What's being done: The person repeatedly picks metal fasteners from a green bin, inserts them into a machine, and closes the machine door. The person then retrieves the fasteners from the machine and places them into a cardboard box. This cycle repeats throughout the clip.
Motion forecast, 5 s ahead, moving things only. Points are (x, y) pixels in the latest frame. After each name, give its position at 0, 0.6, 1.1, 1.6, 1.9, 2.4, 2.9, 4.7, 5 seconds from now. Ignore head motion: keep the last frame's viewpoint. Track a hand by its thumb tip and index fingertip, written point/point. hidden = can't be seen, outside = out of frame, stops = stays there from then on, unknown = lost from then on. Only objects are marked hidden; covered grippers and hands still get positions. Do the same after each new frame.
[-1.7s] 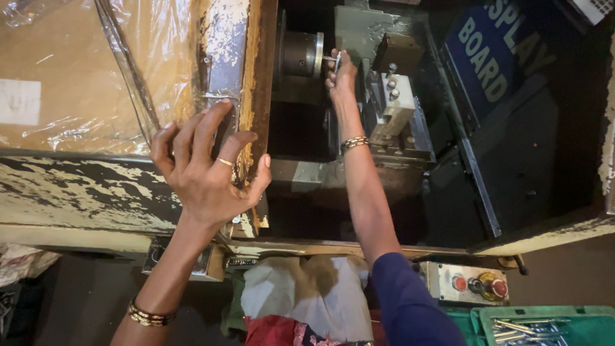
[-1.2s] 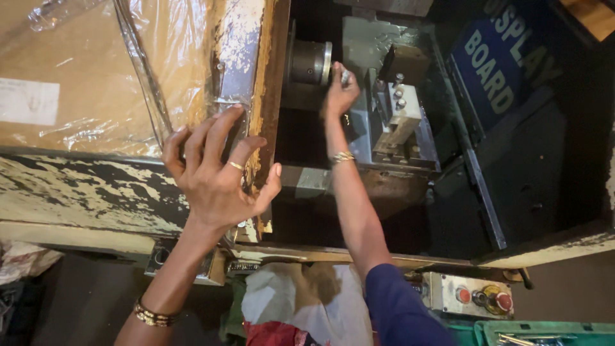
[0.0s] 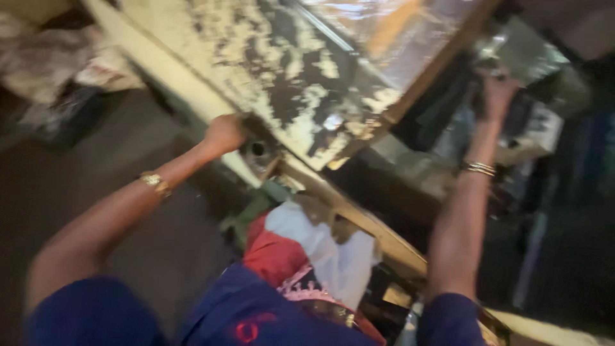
sliding machine door with peeling paint: (307, 53) (307, 53) (356, 73) (344, 128) (430, 149) (500, 196) (469, 209) (443, 125) (443, 125)
metal fastener pin: hidden hidden (479, 190) (479, 311) (483, 311) outside hidden hidden hidden
black rotary switch knob: hidden (230, 121) hidden hidden hidden hidden hidden (246, 119) (246, 119)
left hand: (242, 132)/(239, 130) (241, 128)/(228, 123) (295, 128)/(294, 128) (302, 143)/(286, 143) (394, 208)/(378, 207) (494, 278)/(487, 272) (492, 278)/(480, 271) (500, 184)/(510, 153) unknown
right hand: (476, 67)/(488, 55) (469, 75)/(490, 59) (468, 199)/(476, 192) (468, 319)/(482, 324) (468, 321)/(479, 325) outside outside (603, 206)/(614, 194) outside

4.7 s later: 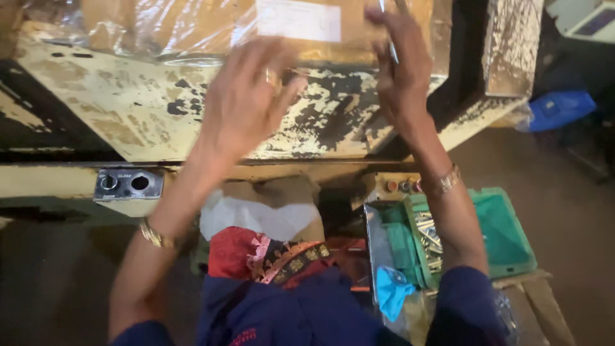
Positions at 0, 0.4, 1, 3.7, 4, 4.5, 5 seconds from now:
metal fastener pin: (389, 38) outside outside stops
right hand: (384, 47)/(381, 34) outside outside outside stops

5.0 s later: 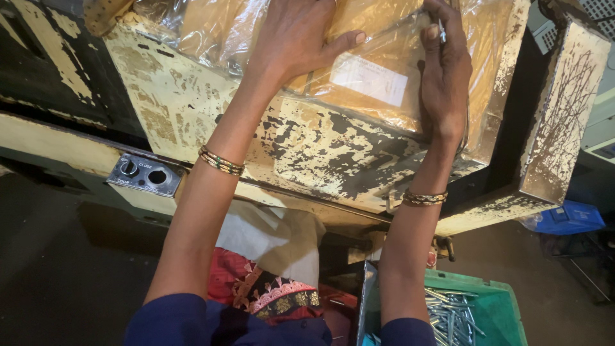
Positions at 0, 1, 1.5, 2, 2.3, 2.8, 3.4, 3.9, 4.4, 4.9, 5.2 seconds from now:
sliding machine door with peeling paint: (312, 101) (312, 101) (312, 101) (312, 101) (312, 101) (312, 101) (312, 101) (310, 99) (292, 87) (180, 55) (148, 38)
metal fastener pin: (442, 31) (442, 33) (443, 33) (442, 34) (444, 33) (444, 36) (473, 97) (502, 157) (419, 153) (363, 103) (338, 60)
left hand: (363, 39)/(326, 12) (360, 40)/(324, 22) (361, 40)/(326, 14) (359, 40)/(326, 18) (363, 37)/(323, 29) (361, 41)/(321, 27) (410, 142)/(395, 124) (430, 191)/(418, 205) (388, 180)/(391, 183) (238, 114)/(236, 123) (228, 119)/(221, 133)
right hand: (432, 29)/(429, 7) (432, 29)/(430, 6) (433, 31)/(431, 6) (432, 32)/(434, 6) (435, 30)/(439, 9) (433, 35)/(439, 9) (467, 60)/(461, 55) (509, 155)/(478, 137) (405, 156)/(389, 146) (356, 103)/(344, 96) (333, 50)/(327, 55)

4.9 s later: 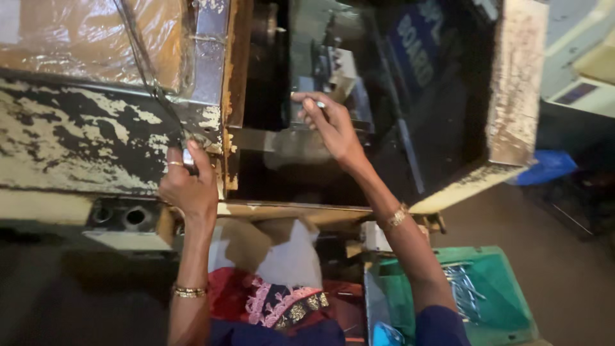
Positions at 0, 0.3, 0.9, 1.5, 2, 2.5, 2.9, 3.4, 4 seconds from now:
sliding machine door with peeling paint: (111, 96) (70, 88) (84, 51) (88, 46) (85, 38) (62, 33) (26, 64) (76, 96) (76, 96)
metal fastener pin: (281, 30) (281, 30) (287, 30) (303, 22) (301, 30) (301, 37) (295, 32) (292, 47) (294, 43)
metal fastener pin: (315, 102) (289, 60) (301, 46) (296, 38) (289, 33) (284, 29) hidden hidden hidden
black rotary switch knob: (102, 213) (102, 213) (102, 213) (102, 213) (102, 213) (102, 213) (102, 213) (140, 205) (118, 221)
left hand: (190, 141)/(192, 150) (182, 147)/(179, 163) (182, 152)/(183, 168) (179, 152)/(181, 169) (178, 152)/(179, 169) (178, 152)/(179, 168) (192, 150)/(189, 163) (153, 203)/(132, 199) (126, 213)/(122, 230)
right hand: (308, 103)/(295, 99) (281, 51)/(276, 57) (302, 28)/(292, 30) (319, 24)/(306, 23) (310, 26)/(295, 33) (297, 21)/(296, 22) (284, 24)/(281, 31) (290, 45)/(283, 37) (288, 39)/(286, 39)

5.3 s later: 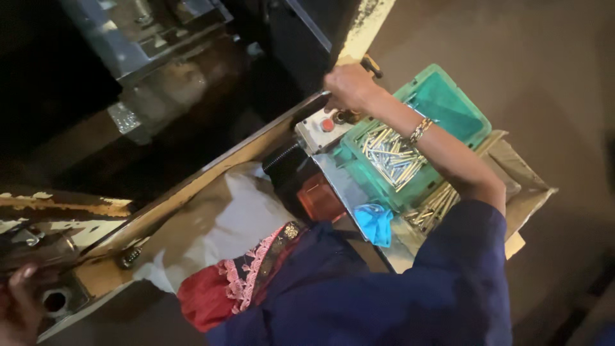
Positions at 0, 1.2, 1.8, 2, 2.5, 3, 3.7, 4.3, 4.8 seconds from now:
sliding machine door with peeling paint: (48, 226) (174, 104) (159, 86) (152, 82) (100, 89) stops
metal fastener pin: hidden hidden hidden hidden (368, 107) (258, 143) (155, 41) outside outside
left hand: (59, 261)/(62, 266) (287, 97)/(276, 110) (280, 97)/(272, 101) (278, 95)/(268, 107) (275, 122)/(269, 110) (232, 174)/(221, 154) outside outside unknown
right hand: (331, 112)/(341, 98) (455, 182)/(460, 168) (390, 147)/(396, 132) (395, 143)/(395, 130) (369, 127)/(362, 123) (269, 156)/(265, 153) (179, 48)/(148, 27) outside outside

